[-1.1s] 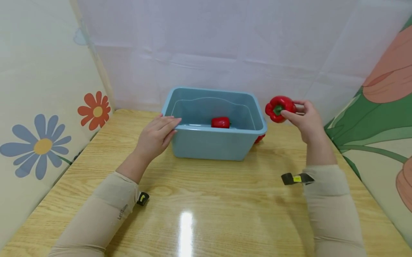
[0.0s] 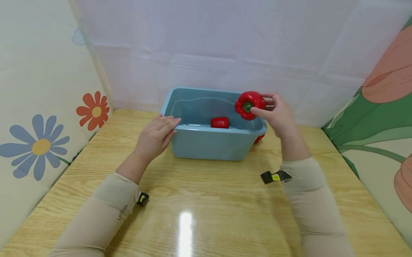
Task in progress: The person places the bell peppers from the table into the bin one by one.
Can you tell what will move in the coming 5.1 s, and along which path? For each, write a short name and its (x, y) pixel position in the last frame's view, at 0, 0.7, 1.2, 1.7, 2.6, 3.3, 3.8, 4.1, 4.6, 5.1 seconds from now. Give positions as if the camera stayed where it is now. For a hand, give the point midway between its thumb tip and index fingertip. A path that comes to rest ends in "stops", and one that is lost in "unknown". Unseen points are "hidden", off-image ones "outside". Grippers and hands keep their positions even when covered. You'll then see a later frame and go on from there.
red bell pepper: (250, 105) (231, 107) (220, 111) (208, 119) hidden hidden hidden hidden hidden hidden
right hand: (249, 101) (229, 104) (218, 106) (212, 107) (215, 108) (225, 105) (237, 105) (245, 105) (259, 106) (267, 112)

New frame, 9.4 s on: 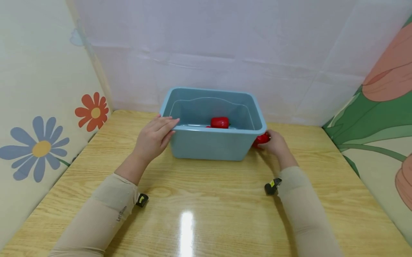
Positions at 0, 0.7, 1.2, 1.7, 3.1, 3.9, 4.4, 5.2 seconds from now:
red bell pepper: (262, 139) (264, 142) (264, 142) (264, 141) (268, 137) (273, 128) (277, 120) (279, 107)
right hand: (255, 139) (261, 142) (266, 135) (258, 136) (262, 132) (268, 123) (274, 115) (276, 102)

